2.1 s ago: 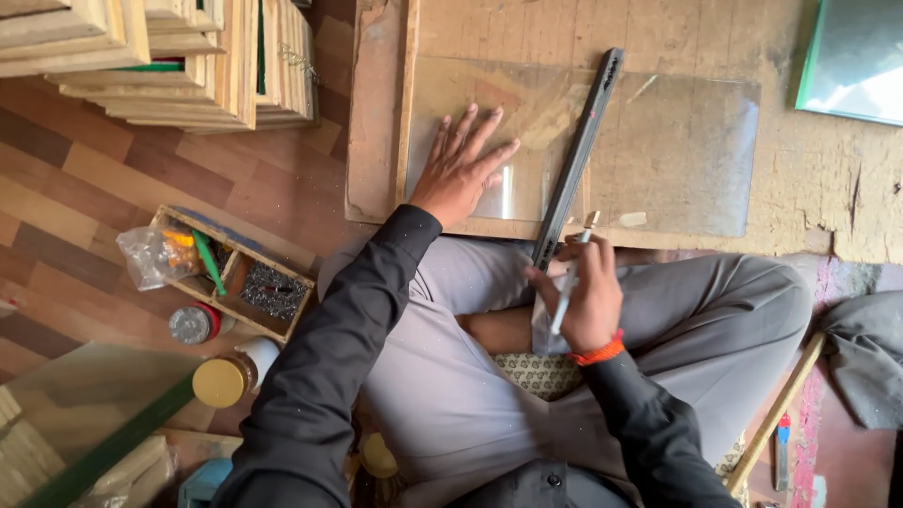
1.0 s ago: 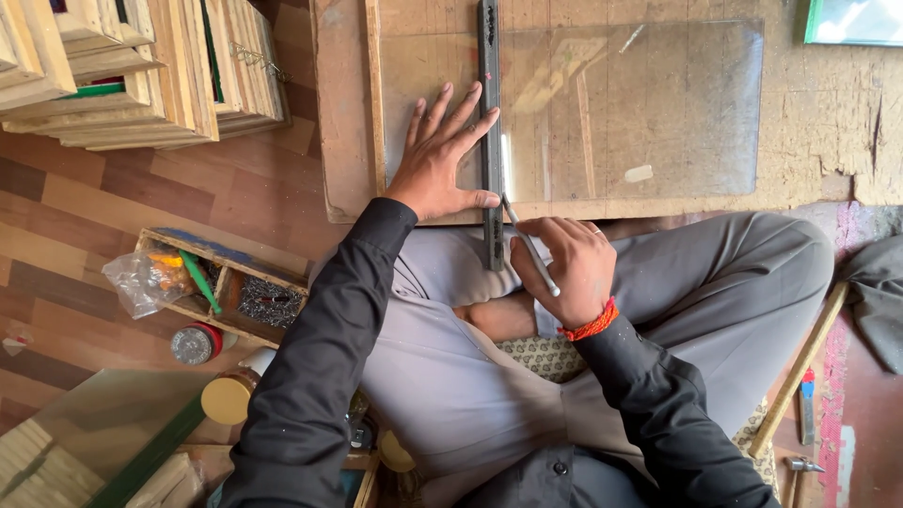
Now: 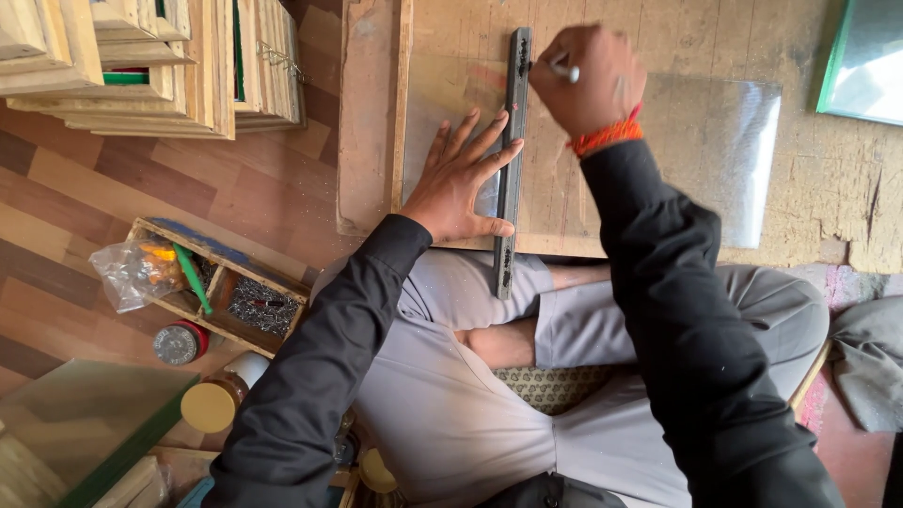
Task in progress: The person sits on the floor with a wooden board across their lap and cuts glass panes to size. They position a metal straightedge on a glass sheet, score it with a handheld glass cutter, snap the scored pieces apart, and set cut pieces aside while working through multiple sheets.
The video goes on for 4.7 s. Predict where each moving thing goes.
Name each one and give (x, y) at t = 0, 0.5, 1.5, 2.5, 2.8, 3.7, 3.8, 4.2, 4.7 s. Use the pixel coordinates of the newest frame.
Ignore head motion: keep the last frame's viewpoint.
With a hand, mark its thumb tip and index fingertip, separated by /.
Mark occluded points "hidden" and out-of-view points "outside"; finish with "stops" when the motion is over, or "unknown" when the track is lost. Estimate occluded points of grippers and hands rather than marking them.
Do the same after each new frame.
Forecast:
dark metal straightedge: (512, 162) (510, 162) (472, 88) stops
silver glass cutter: (556, 69) (548, 246) (590, 283) (580, 253) (595, 227) outside outside outside (661, 231)
long clear glass sheet: (590, 151) (590, 151) (592, 175) (611, 177) (636, 187) (612, 161) (615, 161) (616, 159) (609, 156)
small clear glass pane: hidden hidden hidden hidden hidden outside outside outside (886, 51)
left hand: (509, 240)/(521, 140) (510, 242)/(518, 144) (507, 265)/(523, 217) (529, 264)/(525, 227) (559, 339)/(564, 331) (503, 238)/(488, 195) (491, 243)/(473, 199) (486, 235)/(478, 176) (476, 189)/(456, 134)
right hand: (544, 58)/(546, 57) (523, 233)/(530, 236) (560, 286)/(579, 267) (555, 240)/(563, 239) (562, 225)/(584, 216) outside outside (866, 138)/outside (624, 245)/(647, 227)

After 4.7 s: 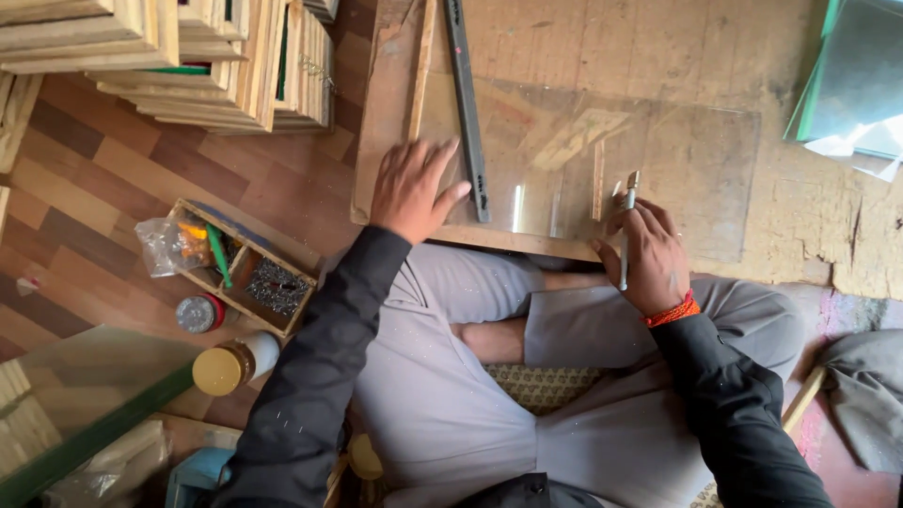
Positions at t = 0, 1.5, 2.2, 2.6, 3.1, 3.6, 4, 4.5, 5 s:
dark metal straightedge: (466, 99) (509, 142) (513, 137) (513, 140) (512, 141) (532, 147) (651, 123) stops
silver glass cutter: (626, 231) (522, 224) (538, 96) (545, 88) (517, 246) (560, 256) (557, 268) (556, 256) (558, 254)
left hand: (466, 188)/(451, 141) (504, 247)/(505, 150) (499, 240)/(501, 144) (498, 237)/(502, 143) (502, 245)/(502, 149) (492, 258)/(500, 176) (505, 250)/(513, 206) (501, 230)/(524, 200) (513, 233)/(513, 187)
right hand: (594, 243)/(614, 227) (510, 220)/(513, 209) (530, 86)/(533, 80) (526, 86)/(532, 84) (497, 236)/(508, 224) (536, 249)/(558, 239) (532, 271)/(544, 251) (532, 243)/(546, 240) (532, 239)/(547, 236)

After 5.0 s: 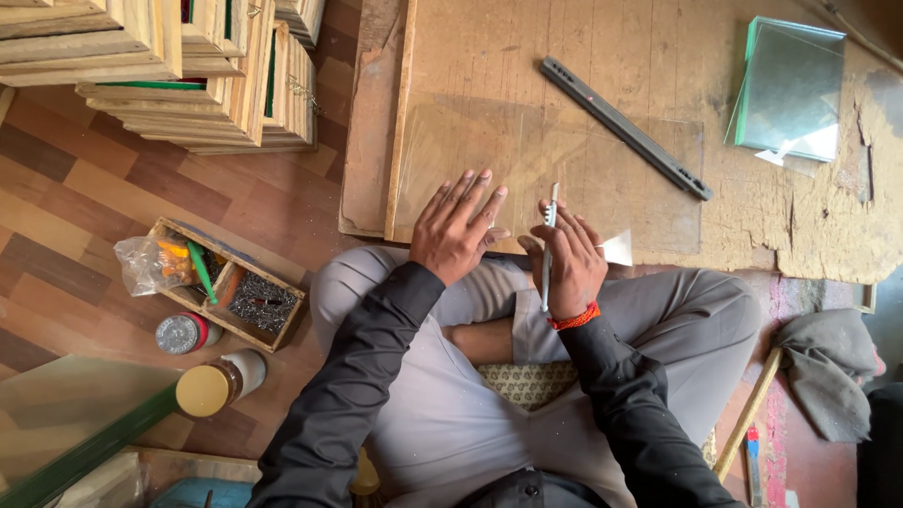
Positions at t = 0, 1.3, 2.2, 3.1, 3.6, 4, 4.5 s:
dark metal straightedge: (626, 128) (626, 128) (610, 125) (490, 152) stops
silver glass cutter: (549, 247) (879, 192) (675, 185) (535, 238) (516, 251) (518, 158) (515, 111)
small clear glass pane: hidden (808, 118) (781, 106) stops
left hand: (506, 231)/(505, 188) (530, 254)/(541, 216) (487, 214)/(485, 181) (487, 225)/(494, 164) (488, 228)/(497, 163) (489, 226)/(495, 160) (484, 225)/(492, 157)
right hand: (524, 235)/(538, 231) (848, 161)/(895, 157) (663, 182)/(663, 174) (511, 223)/(516, 217) (510, 253)/(514, 241) (504, 156)/(512, 147) (510, 108)/(514, 100)

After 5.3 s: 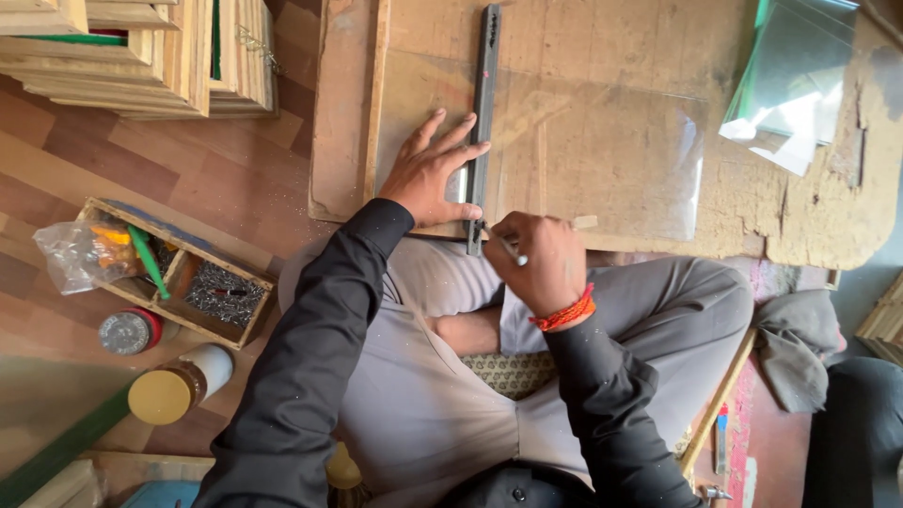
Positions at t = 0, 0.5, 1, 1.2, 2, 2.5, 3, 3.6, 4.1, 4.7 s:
dark metal straightedge: (483, 130) (503, 131) (529, 134) (537, 122) (552, 135) (552, 135) (552, 135) (552, 135) (564, 132) (486, 127)
silver glass cutter: (504, 244) (521, 253) (592, 254) (567, 253) (664, 140) (701, 228) (850, 158) (706, 189) (560, 239) (542, 248)
long clear glass sheet: (540, 148) (540, 148) (542, 157) (540, 157) (554, 162) (567, 161) (563, 153) (564, 156) (558, 150) (555, 150)
small clear glass pane: hidden hidden hidden hidden (650, 66) (670, 151) (805, 88) (797, 83) stops
left hand: (477, 218)/(485, 146) (489, 241)/(490, 156) (484, 248)/(498, 202) (484, 236)/(493, 208) (488, 201)/(480, 179) (579, 189)/(577, 166) (522, 234)/(526, 172) (515, 218)/(520, 167) (480, 183)/(489, 146) (485, 221)/(496, 145)
right hand: (492, 242)/(495, 236) (491, 252)/(517, 236) (572, 241)/(591, 242) (549, 237)/(547, 239) (629, 119)/(648, 120) (666, 214)/(692, 222) (805, 142)/(856, 135) (666, 203)/(692, 180) (533, 242)/(547, 233) (519, 237)/(527, 220)

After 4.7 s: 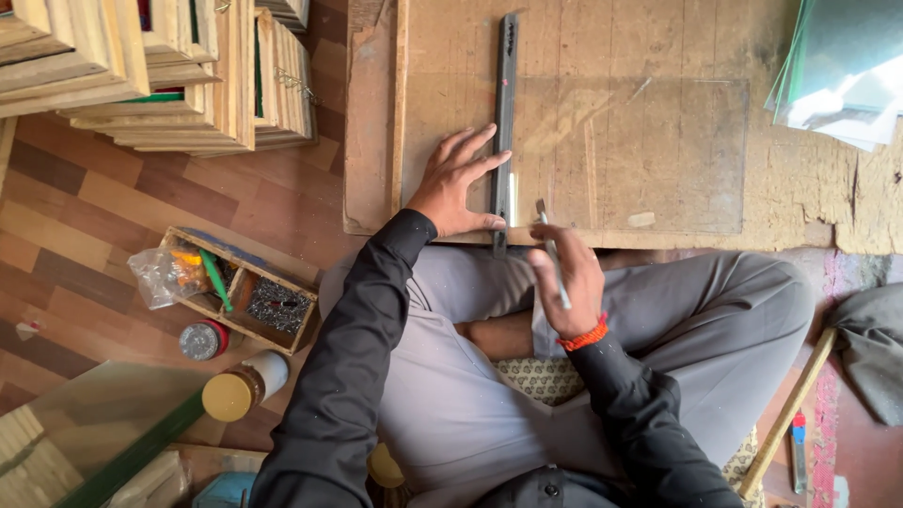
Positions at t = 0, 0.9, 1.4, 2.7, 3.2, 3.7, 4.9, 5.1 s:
dark metal straightedge: (504, 135) (502, 135) (497, 129) (487, 146) (525, 130) stops
silver glass cutter: (553, 255) (532, 166) (526, 100) (529, 263) (547, 244) (548, 237) (552, 228) (569, 204)
left hand: (503, 230)/(509, 154) (501, 229)/(505, 153) (497, 226)/(504, 151) (501, 247)/(496, 156) (490, 245)/(506, 201) (486, 232)/(507, 199) (489, 230)/(495, 217) (522, 266)/(528, 257)
right hand: (528, 246)/(537, 228) (516, 159)/(521, 147) (513, 89)/(519, 83) (511, 261)/(522, 241) (524, 258)/(539, 232) (513, 249)/(535, 224) (516, 224)/(542, 210) (538, 203)/(557, 188)

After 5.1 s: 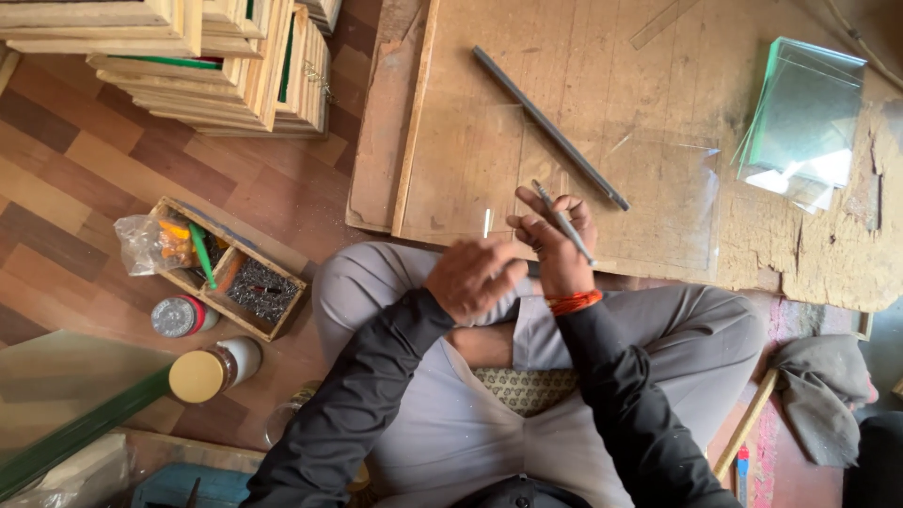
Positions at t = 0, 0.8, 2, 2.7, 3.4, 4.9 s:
dark metal straightedge: (550, 128) (550, 128) (550, 128) (550, 128) (550, 128) (512, 102)
silver glass cutter: (563, 223) (870, 218) (627, 225) (719, 248) (715, 246) (606, 228)
long clear glass sheet: (571, 193) (582, 184) (576, 180) (570, 181) (572, 176) (578, 173)
left hand: (514, 274)/(521, 266) (529, 261)/(519, 212) (478, 224)/(470, 174) (472, 231)/(474, 196) (475, 224)/(476, 190) (495, 177)/(493, 127)
right hand: (535, 219)/(554, 207) (836, 194)/(882, 191) (606, 236)/(624, 213) (683, 244)/(719, 237) (678, 244)/(713, 238) (577, 224)/(605, 203)

